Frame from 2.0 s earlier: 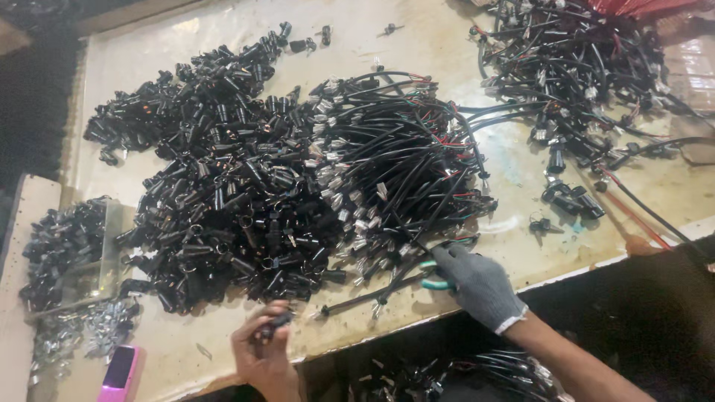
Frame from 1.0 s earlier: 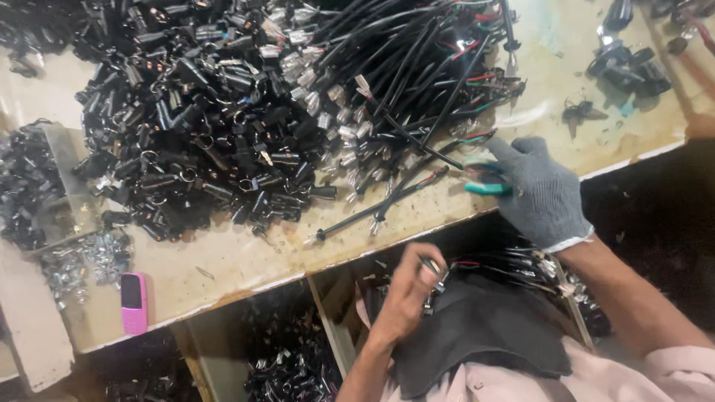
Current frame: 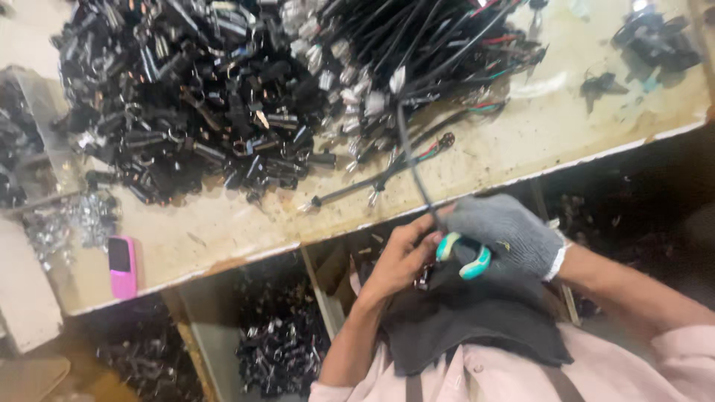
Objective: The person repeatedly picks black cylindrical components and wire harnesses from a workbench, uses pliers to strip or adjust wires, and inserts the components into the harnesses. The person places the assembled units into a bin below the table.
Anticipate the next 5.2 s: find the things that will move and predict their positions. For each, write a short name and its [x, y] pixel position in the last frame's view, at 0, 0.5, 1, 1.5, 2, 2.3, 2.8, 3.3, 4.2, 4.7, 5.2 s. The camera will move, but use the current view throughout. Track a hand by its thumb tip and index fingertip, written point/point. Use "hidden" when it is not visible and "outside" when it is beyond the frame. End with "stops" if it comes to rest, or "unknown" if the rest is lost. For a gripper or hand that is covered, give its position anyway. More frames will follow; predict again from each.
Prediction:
teal-handled pliers: [460, 255] [549, 198] [547, 139] [419, 146] [441, 170] [448, 166] [430, 171] [490, 197] [523, 209] [514, 158] [456, 151]
black wire harness: [411, 162] [405, 175] [441, 167] [498, 251] hidden hidden hidden hidden hidden hidden hidden
black wire harness: [371, 182] [371, 182] [371, 182] [371, 182] [371, 182] [371, 182] [367, 189] [387, 179] [360, 234] [379, 225] hidden
black wire harness: [430, 132] [430, 132] [430, 132] [430, 132] [430, 132] [430, 132] [430, 132] [430, 132] [430, 132] [430, 132] [384, 174]
black cylindrical lock housing: [431, 237] [435, 238] [452, 249] hidden hidden hidden hidden hidden hidden hidden hidden
black cylindrical lock housing: hidden hidden hidden hidden hidden hidden [263, 184] [410, 253] [417, 257] [451, 251] hidden
left hand: [446, 238]/[455, 213] [447, 248]/[445, 228] [454, 253]/[446, 199] [442, 288]/[472, 262] [404, 268]/[421, 257] [301, 177]/[297, 144] [273, 207]/[280, 177] [419, 258]/[423, 233] [430, 256]/[427, 236] [450, 267]/[441, 212] [296, 176]/[266, 149]
right hand: [459, 246]/[449, 233] [508, 207]/[510, 203] [500, 167]/[499, 156] [435, 152]/[421, 132] [452, 166]/[434, 141] [444, 164]/[446, 147] [441, 169]/[423, 140] [452, 213]/[448, 199] [473, 225]/[480, 216] [480, 190]/[478, 177] [462, 159]/[463, 137]

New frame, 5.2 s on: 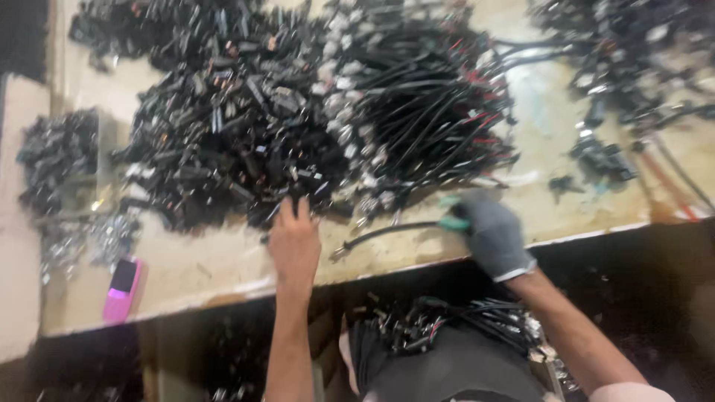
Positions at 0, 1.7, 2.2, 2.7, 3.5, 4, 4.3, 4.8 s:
teal-handled pliers: [456, 217] [513, 223] [489, 198] [433, 285] [437, 293] [452, 247] [446, 232] [480, 203]
black wire harness: [397, 228] [419, 265] [381, 242] [338, 247] [323, 250] [319, 245] [344, 243] [343, 250]
black cylindrical lock housing: [293, 204] [456, 308] [393, 271] [397, 249] [393, 271] [372, 231] [402, 229] [397, 234]
silver lock core with keys: hidden hidden hidden [416, 261] [407, 281] [416, 245] [422, 228] [419, 226]
left hand: [322, 223]/[303, 197] [445, 324]/[448, 281] [375, 271]/[404, 267] [387, 254]/[400, 236] [381, 246]/[391, 256] [361, 216]/[376, 224] [411, 222]/[420, 222] [406, 231]/[409, 225]
right hand: [460, 224]/[462, 206] [475, 225]/[474, 216] [496, 194]/[494, 199] [421, 282]/[421, 254] [414, 279]/[410, 275] [423, 258]/[424, 255] [432, 235]/[436, 220] [437, 227]/[442, 191]

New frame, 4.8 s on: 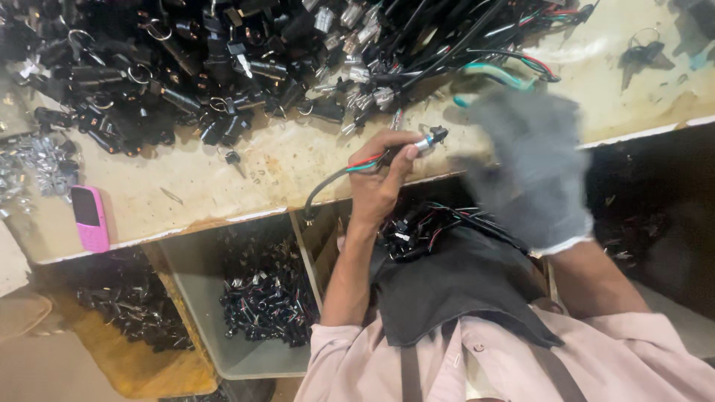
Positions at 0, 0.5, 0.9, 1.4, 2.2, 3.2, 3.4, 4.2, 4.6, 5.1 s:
black wire harness: [333, 179] [341, 177] [341, 198] [364, 211] [341, 219] [335, 225] [336, 225] [341, 218] [319, 215] [322, 214]
black cylindrical lock housing: [402, 151] [404, 162] [391, 159] [399, 157] [380, 199] [390, 241] [394, 252] [394, 226] [358, 216] [361, 217]
silver lock core with keys: [431, 138] [428, 137] [426, 136] [428, 135] [420, 137] [420, 137] [420, 137] [420, 137] [406, 147] [401, 215]
left hand: [414, 147]/[417, 138] [420, 156]/[422, 152] [407, 147]/[403, 143] [405, 149]/[403, 142] [363, 204]/[382, 174] [383, 259]/[367, 241] [384, 265]/[368, 251] [389, 246]/[373, 233] [353, 237]/[344, 205] [350, 234]/[347, 203]
right hand: [458, 149]/[473, 99] [425, 170]/[431, 158] [573, 132]/[564, 140] [580, 115]/[585, 113] [554, 165]/[544, 172] [436, 240]/[435, 226] [435, 258]/[425, 249] [421, 210]/[429, 186] [406, 159]/[410, 148] [400, 230]/[399, 207]

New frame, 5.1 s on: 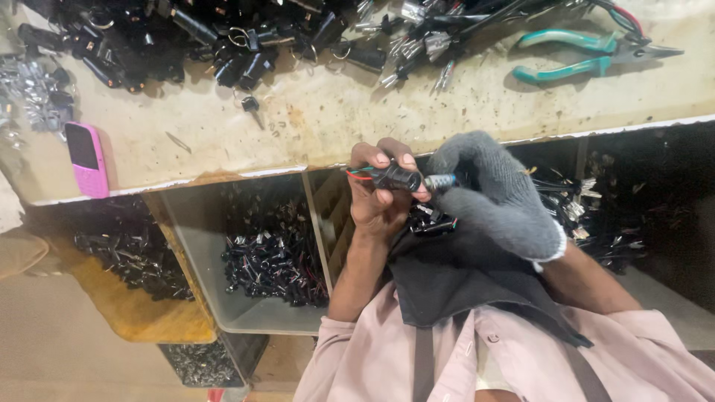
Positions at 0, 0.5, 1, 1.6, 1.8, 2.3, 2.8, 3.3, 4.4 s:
teal-handled pliers: [601, 56] [601, 56] [601, 56] [601, 56] [601, 56] [601, 56] [601, 56] [662, 84] [532, 206]
black wire harness: [352, 172] [346, 178] [350, 191] [354, 201] [360, 204] [357, 210] [348, 213] [530, 208] hidden
black wire harness: outside outside outside outside outside outside outside outside [510, 105]
black cylindrical lock housing: [399, 179] [402, 185] [432, 189] [450, 204] [451, 206] [454, 202] [442, 206] hidden hidden
silver lock core with keys: [444, 181] [443, 182] [457, 196] [469, 204] [476, 201] [476, 203] hidden hidden hidden
left hand: [386, 197]/[383, 162] [396, 203]/[381, 171] [423, 201]/[422, 169] [440, 219]/[433, 186] [453, 222]/[443, 191] [455, 214]/[444, 183] [474, 213]/[479, 190] [443, 226]/[471, 198] [486, 192]/[497, 153]
right hand: [443, 196]/[445, 171] [459, 186]/[448, 170] [455, 200]/[462, 178] [464, 217]/[500, 192] [468, 210]/[501, 201] [475, 204]/[489, 207] [549, 131]/[578, 78] [598, 95]/[651, 58] [505, 218]/[493, 192]

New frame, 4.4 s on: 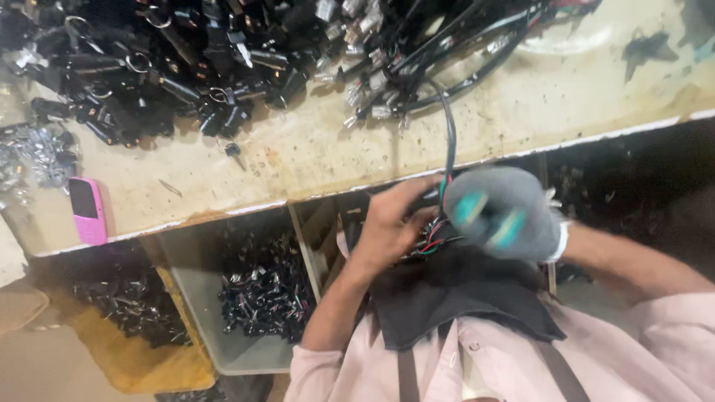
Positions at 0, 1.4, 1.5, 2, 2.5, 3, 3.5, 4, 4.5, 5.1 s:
teal-handled pliers: [486, 220] [489, 66] [467, 94] [483, 122] [528, 170] [480, 176] [496, 171] [487, 137] [615, 205] [437, 104]
black wire harness: hidden hidden hidden [416, 119] [433, 103] [433, 103] [433, 103] [433, 103] hidden hidden
black wire harness: hidden hidden hidden [412, 134] [417, 120] [422, 108] [416, 120] [431, 92] [403, 140] [421, 190]
black cylindrical lock housing: hidden hidden hidden hidden [296, 87] [406, 193] [413, 198] [437, 202] [444, 216] [475, 288]
left hand: [440, 210]/[443, 175] [341, 182]/[327, 167] [237, 96]/[144, 71] [274, 98]/[256, 71] [320, 90]/[306, 68] [411, 205]/[423, 177] [417, 206]/[418, 191] [440, 213]/[447, 188] [447, 221]/[448, 199] [471, 280]/[486, 233]
right hand: [458, 233]/[443, 210] [483, 60]/[498, 46] [459, 85]/[482, 73] [481, 117]/[487, 92] [510, 157]/[529, 126] [496, 161]/[487, 138] [519, 175]/[492, 149] [480, 144]/[490, 126] [478, 207]/[495, 204] [427, 113]/[427, 102]

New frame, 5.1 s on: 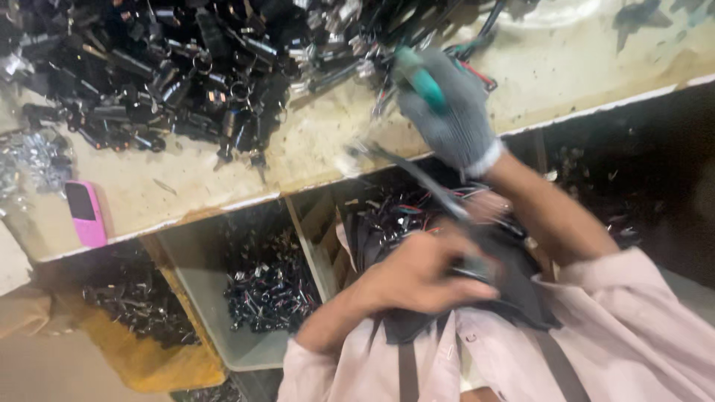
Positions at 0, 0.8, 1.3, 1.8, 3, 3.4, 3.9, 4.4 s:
teal-handled pliers: [422, 80] [476, 134] [482, 186] [613, 132] [503, 114] [456, 166] [505, 86] outside
black wire harness: [413, 173] [471, 211] hidden hidden hidden hidden hidden hidden
black wire harness: hidden [424, 142] [389, 185] [397, 201] [453, 197] hidden hidden hidden
black wire harness: hidden hidden hidden hidden [423, 92] [407, 108] [402, 137] [441, 207]
black cylindrical lock housing: hidden [268, 108] [428, 200] [442, 215] hidden hidden hidden hidden
black cylindrical lock housing: hidden hidden hidden hidden [370, 170] [410, 188] [406, 230] hidden
left hand: [467, 260]/[481, 212] [282, 125]/[273, 94] [443, 198]/[444, 171] [457, 224]/[437, 166] [375, 171]/[368, 140] [420, 194]/[415, 170] [462, 229]/[462, 180] [306, 180]/[302, 164]
right hand: [411, 88]/[409, 76] [490, 129]/[482, 112] [451, 205]/[454, 191] [485, 168]/[480, 161] [464, 132]/[469, 130] [422, 189]/[431, 181] [431, 98]/[434, 93] [471, 47]/[469, 10]

